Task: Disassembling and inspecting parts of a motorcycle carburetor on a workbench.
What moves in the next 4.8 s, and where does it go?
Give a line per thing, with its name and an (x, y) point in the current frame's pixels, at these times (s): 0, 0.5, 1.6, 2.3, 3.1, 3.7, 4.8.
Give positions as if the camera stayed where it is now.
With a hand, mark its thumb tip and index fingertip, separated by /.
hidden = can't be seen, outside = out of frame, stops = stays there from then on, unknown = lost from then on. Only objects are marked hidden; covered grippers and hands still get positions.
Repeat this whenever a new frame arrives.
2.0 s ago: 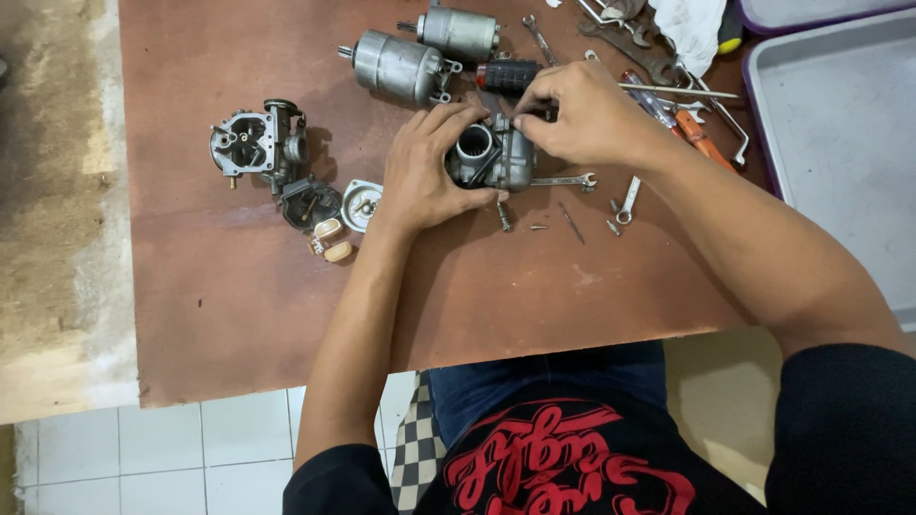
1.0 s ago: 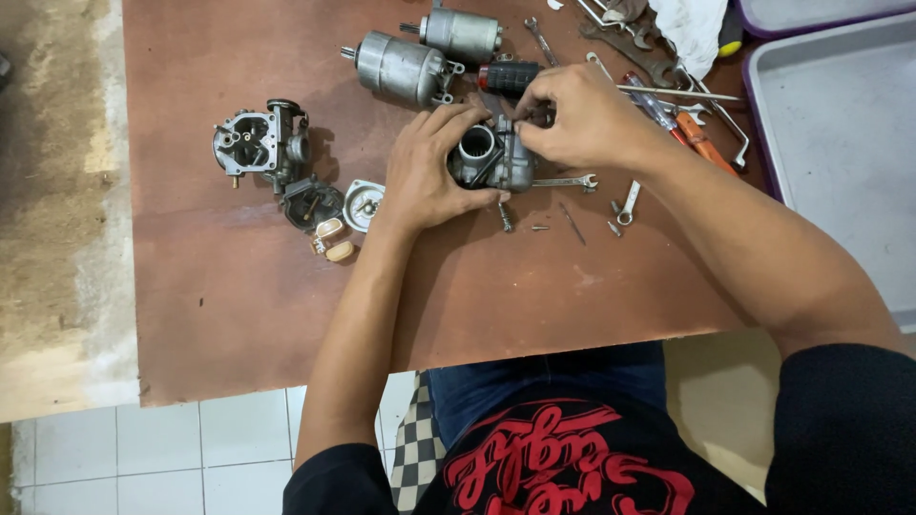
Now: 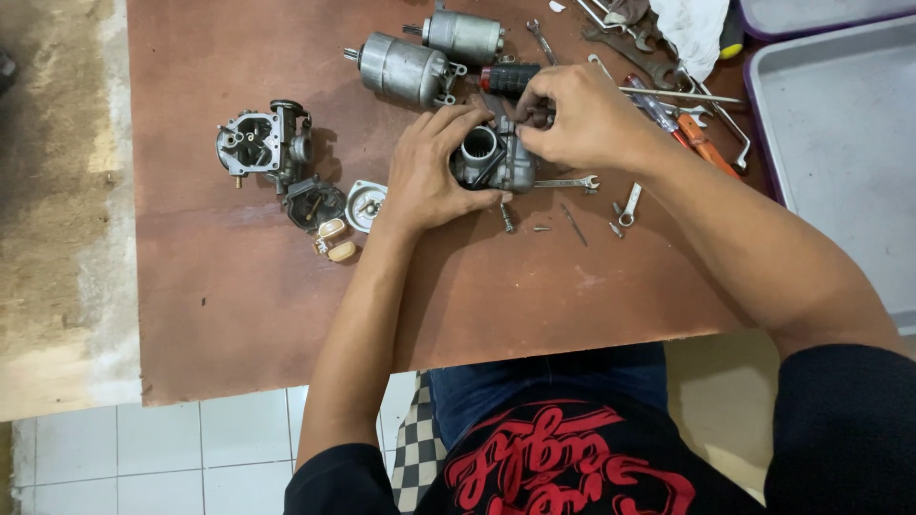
grey carburetor body with round intake and black floats: (481, 154) (480, 154) (480, 156) (479, 154) (489, 140) (479, 118) (478, 118)
silver carburetor float bowl: (521, 163) (520, 163) (521, 165) (522, 159) (530, 146) (521, 120) (520, 120)
small dark-handled screwdriver: (541, 114) (542, 116) (540, 120) (545, 116) (552, 102) (543, 91) (548, 84)
left hand: (505, 203)/(488, 113) (504, 203)/(488, 113) (502, 203)/(487, 114) (504, 200)/(486, 111) (503, 187)/(498, 95) (496, 166)/(490, 70) (494, 164)/(488, 69)
right hand: (530, 132)/(527, 118) (537, 128)/(529, 118) (532, 132)/(531, 120) (533, 124)/(530, 122) (538, 115)/(542, 107) (528, 101)/(534, 86) (520, 84)/(531, 80)

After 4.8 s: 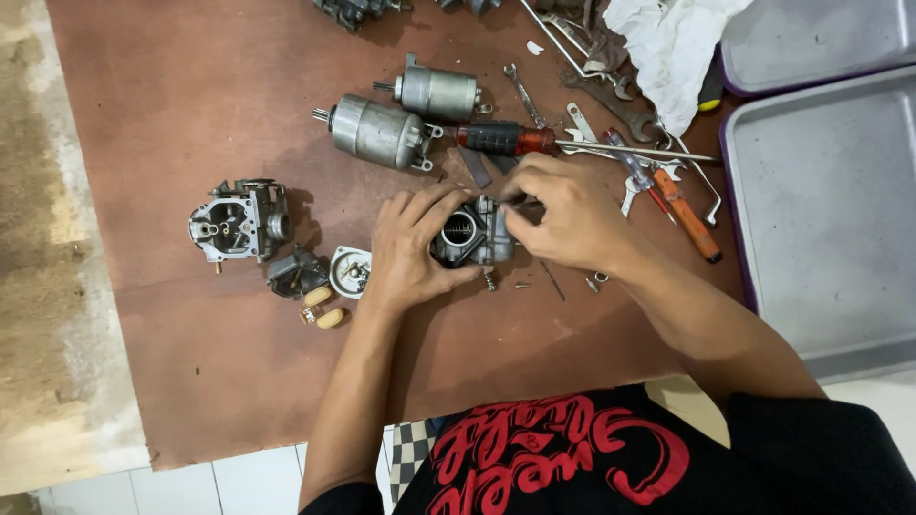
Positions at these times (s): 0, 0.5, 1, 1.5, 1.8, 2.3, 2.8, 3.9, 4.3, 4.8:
small dark-handled screwdriver: (527, 207) (525, 207) (526, 208) (526, 207) (533, 207) (525, 207) (572, 207) (539, 213) stops
right hand: (501, 207)/(511, 201) (503, 213)/(513, 198) (505, 211)/(511, 202) (503, 212)/(513, 198) (505, 209)/(511, 204) (500, 211)/(513, 201) (565, 218)/(577, 205) (519, 211)/(522, 201) (508, 211)/(512, 206) (501, 208)/(508, 209)

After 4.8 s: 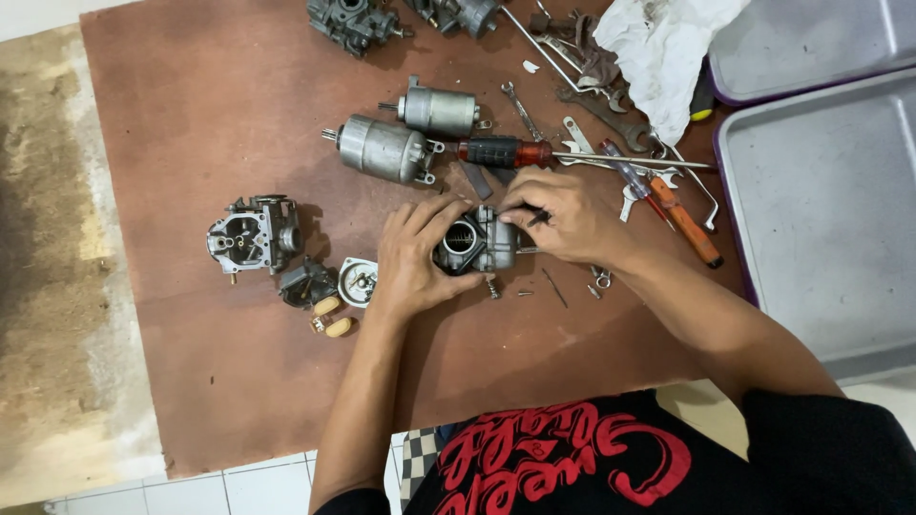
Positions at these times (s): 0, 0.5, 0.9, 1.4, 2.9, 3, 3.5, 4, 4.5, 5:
small dark-handled screwdriver: (537, 216) (541, 209) (556, 227) (556, 233) (544, 211) (544, 212) (538, 218) (540, 212) (538, 220) (568, 208)
right hand: (502, 213)/(508, 214) (504, 213)/(505, 208) (519, 267)/(504, 203) (515, 264)/(498, 209) (505, 209)/(507, 209) (505, 208)/(508, 208) (503, 205)/(507, 206) (507, 209)/(511, 205) (509, 205)/(508, 204) (541, 206)/(538, 195)

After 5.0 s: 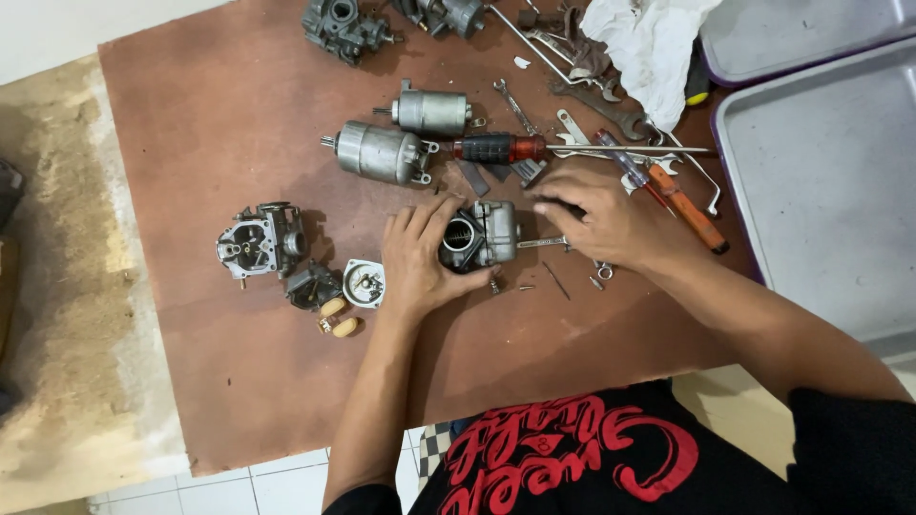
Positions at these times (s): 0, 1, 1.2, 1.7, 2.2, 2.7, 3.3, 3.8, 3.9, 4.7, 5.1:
small dark-handled screwdriver: (564, 206) (547, 208) (547, 207) (543, 207) (544, 205) (541, 210) (551, 203) (524, 204) (525, 204) (555, 204) (554, 203)
right hand: (537, 205)/(533, 195) (545, 207)/(542, 203) (546, 210)/(541, 203) (554, 209)/(542, 200) (553, 204)/(545, 193) (548, 210)/(543, 204) (534, 212)/(538, 197) (506, 219)/(508, 205) (506, 220)/(507, 205) (554, 207)/(543, 208) (556, 207)/(544, 211)

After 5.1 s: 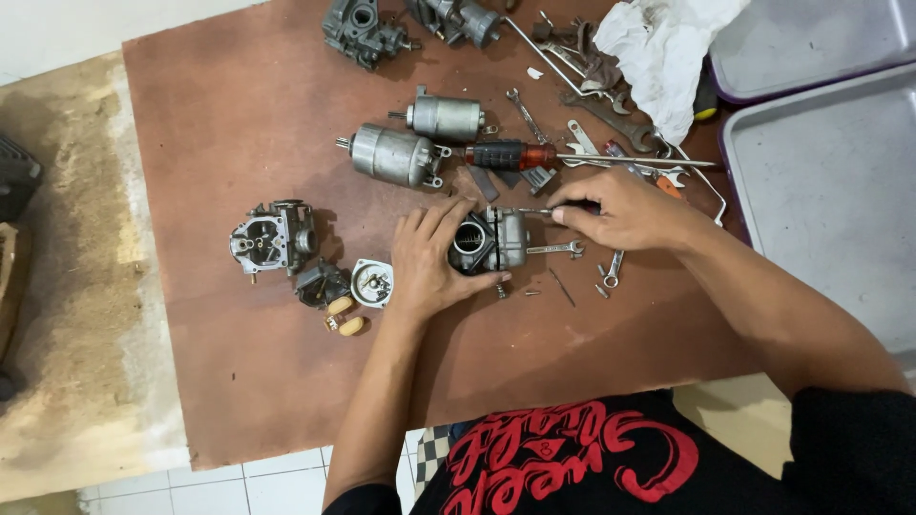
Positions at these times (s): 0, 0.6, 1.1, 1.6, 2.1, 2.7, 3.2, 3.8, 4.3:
grey carburetor body with round intake and black floats: (471, 242) (471, 242) (472, 241) (473, 241) (472, 240) (472, 239) (472, 239) (470, 238) (444, 232)
silver carburetor float bowl: (512, 239) (513, 240) (513, 237) (513, 237) (522, 239) (527, 241) (527, 241) (528, 263) (537, 239)
small dark-handled screwdriver: (564, 209) (562, 208) (545, 215) (547, 213) (552, 210) (572, 208) (574, 215) (565, 228) (570, 223)
left hand: (501, 278)/(475, 201) (498, 279)/(475, 203) (498, 276)/(476, 200) (502, 278)/(475, 200) (502, 281)/(475, 199) (502, 279)/(472, 198) (502, 279)/(472, 199) (497, 275)/(469, 197) (469, 272)/(446, 195)
right hand: (566, 213)/(554, 217) (558, 213)/(556, 206) (552, 215)/(551, 210) (543, 212)/(546, 200) (536, 214)/(538, 205) (552, 219)/(551, 208) (542, 230)/(539, 218) (540, 245)/(536, 236) (553, 238)/(547, 226)

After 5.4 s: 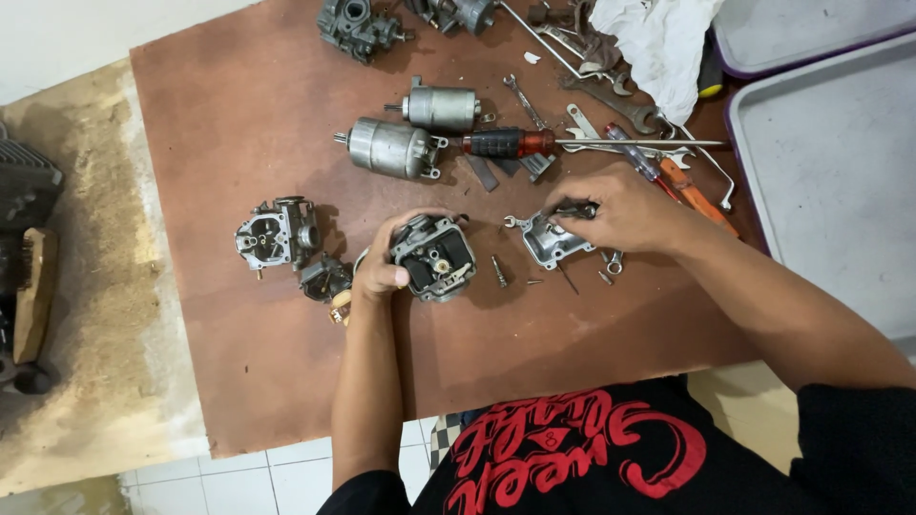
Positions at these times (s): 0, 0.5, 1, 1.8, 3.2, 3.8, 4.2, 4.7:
grey carburetor body with round intake and black floats: (434, 257) (441, 266) (453, 266) (457, 265) (461, 262) (460, 259) (460, 244) (454, 245)
small dark-handled screwdriver: (574, 210) (565, 215) (525, 252) (515, 255) (521, 242) (557, 196) (538, 221) (483, 257)
left hand: (405, 288)/(451, 213) (413, 302)/(463, 227) (432, 306)/(470, 233) (447, 307)/(474, 237) (455, 306)/(474, 235) (453, 301)/(474, 229) (458, 284)/(470, 210) (468, 280)/(473, 206)
right hand: (563, 218)/(550, 216) (542, 223)/(530, 217) (500, 246)/(492, 245) (501, 242)/(503, 238) (495, 249)/(495, 246) (523, 231)/(515, 219) (500, 229)/(493, 215) (463, 239)/(465, 243)

